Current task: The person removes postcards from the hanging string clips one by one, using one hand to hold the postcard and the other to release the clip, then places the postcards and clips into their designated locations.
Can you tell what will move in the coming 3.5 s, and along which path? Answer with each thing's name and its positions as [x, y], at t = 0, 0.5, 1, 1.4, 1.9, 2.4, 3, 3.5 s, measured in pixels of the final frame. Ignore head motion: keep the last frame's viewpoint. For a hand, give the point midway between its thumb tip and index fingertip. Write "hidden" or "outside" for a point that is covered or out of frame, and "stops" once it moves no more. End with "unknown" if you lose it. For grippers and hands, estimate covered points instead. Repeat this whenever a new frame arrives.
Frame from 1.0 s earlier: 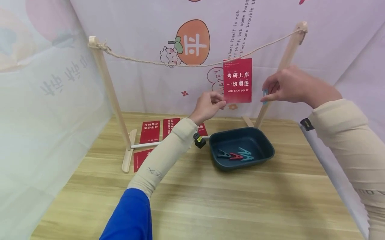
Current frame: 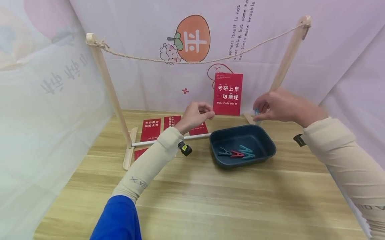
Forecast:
red postcard with white lettering: [228, 94] [219, 102] [209, 112] [202, 121] [195, 131] [191, 142] [190, 150] [189, 155]
light blue clothespin: [257, 113] [254, 124] [251, 130] [250, 134] [247, 137] [252, 139] [251, 142] hidden
left hand: [218, 113] [210, 120] [202, 129] [195, 138] [189, 148] [185, 158] [184, 165] [184, 169]
right hand: [258, 118] [255, 126] [252, 133] [251, 136] [249, 139] [253, 142] [254, 145] [253, 145]

